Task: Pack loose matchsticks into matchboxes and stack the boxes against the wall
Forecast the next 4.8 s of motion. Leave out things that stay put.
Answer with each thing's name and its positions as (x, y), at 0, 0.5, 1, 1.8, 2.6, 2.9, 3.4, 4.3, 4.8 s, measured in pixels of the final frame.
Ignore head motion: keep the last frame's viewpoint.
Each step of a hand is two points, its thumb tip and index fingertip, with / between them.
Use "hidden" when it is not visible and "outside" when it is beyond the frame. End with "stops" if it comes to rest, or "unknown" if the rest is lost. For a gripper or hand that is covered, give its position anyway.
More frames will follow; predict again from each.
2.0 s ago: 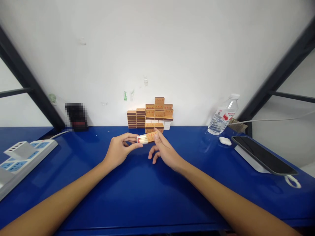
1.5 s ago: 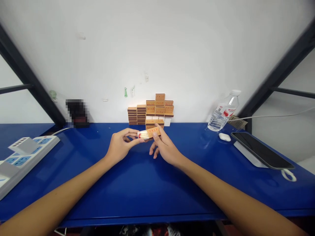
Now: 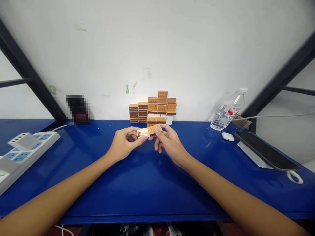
orange matchbox sleeve: (155, 130) (154, 131) (151, 133) (150, 133) (136, 112) (132, 100) (133, 103) stops
left hand: (146, 138)/(145, 132) (147, 136)/(145, 134) (148, 136)/(147, 138) (146, 132)/(148, 127) (143, 116)/(138, 112) (136, 102)/(133, 101) (137, 104)/(129, 106) (149, 139)/(147, 133) (148, 149)/(150, 138)
right hand: (154, 127)/(155, 128) (152, 130)/(154, 129) (152, 130)/(151, 131) (149, 134)/(150, 124) (150, 142)/(154, 122) (152, 143)/(148, 132) (151, 145)/(148, 147) (154, 139)/(153, 136) (157, 143)/(154, 135)

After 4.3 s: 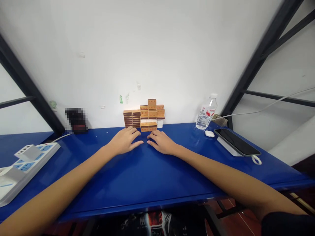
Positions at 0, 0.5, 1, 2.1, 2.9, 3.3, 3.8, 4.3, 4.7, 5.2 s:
left hand: (143, 142)/(141, 136) (142, 150)/(144, 141) (141, 150)/(143, 141) (142, 150)/(143, 141) (138, 141)/(140, 140) (137, 144)/(139, 141) (131, 114)/(129, 109) (135, 115)/(131, 112) stops
right hand: (148, 141)/(147, 139) (150, 144)/(148, 138) (151, 145)/(148, 139) (151, 145)/(148, 139) (156, 137)/(154, 137) (156, 138)/(153, 139) stops

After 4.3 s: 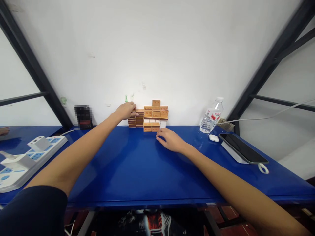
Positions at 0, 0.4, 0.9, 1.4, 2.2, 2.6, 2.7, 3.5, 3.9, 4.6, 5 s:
orange matchbox sleeve: (133, 111) (133, 111) (133, 110) (134, 131) (139, 143) stops
orange matchbox sleeve: (140, 111) (140, 111) (140, 110) (142, 131) (149, 141) (150, 140) (149, 139) (152, 137) (167, 129) (174, 131) hidden
white matchbox tray: hidden hidden hidden hidden hidden hidden hidden (145, 138) (139, 132) (129, 134) hidden
left hand: (138, 115)/(135, 112) (139, 116)/(136, 111) (139, 116)/(136, 111) (141, 136)/(138, 130) (149, 148)/(146, 141) (150, 145)/(148, 138) (149, 144)/(148, 138) (150, 143)/(148, 136) (141, 136)/(139, 132) (133, 135)/(133, 132) (142, 147)/(139, 143)
right hand: (158, 138)/(156, 140) (158, 138)/(157, 140) (158, 137)/(157, 140) (159, 137)/(157, 138) (154, 145)/(152, 141) (155, 142)/(152, 137) (154, 141)/(151, 134) (154, 136)/(157, 140) (169, 129)/(171, 132) (172, 132)/(178, 131) (158, 135)/(159, 139)

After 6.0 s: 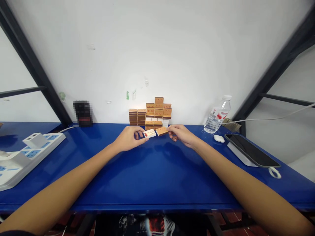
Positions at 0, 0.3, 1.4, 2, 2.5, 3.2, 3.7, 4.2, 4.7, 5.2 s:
orange matchbox sleeve: (162, 131) (178, 123) (176, 127) stops
white matchbox tray: (150, 134) (151, 143) (150, 145) (157, 136) (156, 132) (156, 132) (156, 133) (156, 131) stops
white matchbox tray: hidden (129, 131) (135, 135) (141, 137) (145, 133) stops
left hand: (148, 140)/(146, 136) (148, 148)/(147, 144) (135, 138)/(134, 136) (141, 142)/(141, 134) (146, 137)/(145, 131) (145, 133)/(145, 129) (144, 133)/(145, 130) (144, 134)/(145, 131) (144, 132)/(145, 129) (143, 130)/(144, 128)
right hand: (166, 130)/(170, 133) (181, 123)/(185, 126) (169, 131)/(172, 129) (160, 141)/(159, 135) (158, 136)/(159, 130) (159, 132)/(157, 130) (158, 133)/(158, 130) (161, 133)/(159, 131) (161, 132)/(158, 130) (161, 128)/(161, 128)

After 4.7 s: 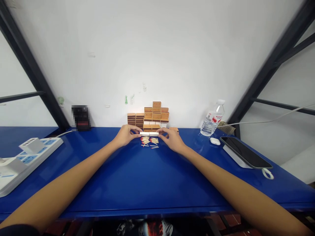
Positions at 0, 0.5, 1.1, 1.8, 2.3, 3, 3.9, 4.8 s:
white matchbox tray: (154, 134) (156, 134) (188, 135) (201, 141) stops
white matchbox tray: (145, 133) (145, 135) (140, 129) (189, 140) stops
orange matchbox sleeve: (131, 114) (131, 114) (131, 114) (131, 114) (131, 114) (125, 121) (123, 138) (124, 138)
orange matchbox: (140, 114) (140, 114) (140, 114) (140, 114) (140, 114) (140, 114) (140, 114) (154, 135)
left hand: (142, 135)/(143, 133) (142, 134)/(143, 131) (138, 128)/(138, 127) (187, 137)/(185, 138) (150, 118)/(150, 117) (131, 124)/(127, 121) (141, 118)/(137, 115) (148, 142)/(146, 133)
right hand: (159, 135)/(156, 133) (159, 132)/(159, 131) (189, 131)/(189, 133) (197, 135)/(200, 135) (192, 132)/(195, 131) (190, 130)/(192, 130) (191, 129)/(193, 130) (157, 135)/(160, 138)

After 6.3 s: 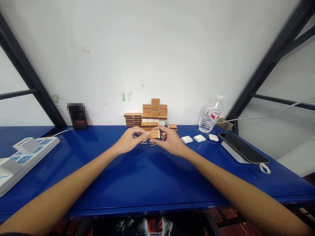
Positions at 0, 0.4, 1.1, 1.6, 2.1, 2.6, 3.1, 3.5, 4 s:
orange matchbox sleeve: (154, 134) (154, 131) (155, 131) (149, 131) (146, 133) (141, 134) (130, 141) (131, 142) (132, 143)
white matchbox tray: hidden hidden (164, 133) (157, 132) (155, 134) (153, 135) (157, 130) (150, 137) (148, 132)
left hand: (150, 134)/(148, 138) (149, 132)/(149, 135) (144, 123)/(148, 128) (147, 136)/(146, 130) (145, 139)/(145, 129) (146, 140)/(147, 132) (135, 144)/(135, 138) (149, 141)/(149, 134) (146, 137)/(145, 130)
right hand: (151, 140)/(152, 133) (150, 138)/(151, 130) (150, 138)/(153, 129) (152, 132)/(153, 130) (153, 132)/(155, 133) (153, 132)/(154, 134) (159, 127)/(159, 128) (152, 134)/(151, 134) (149, 131)/(149, 134)

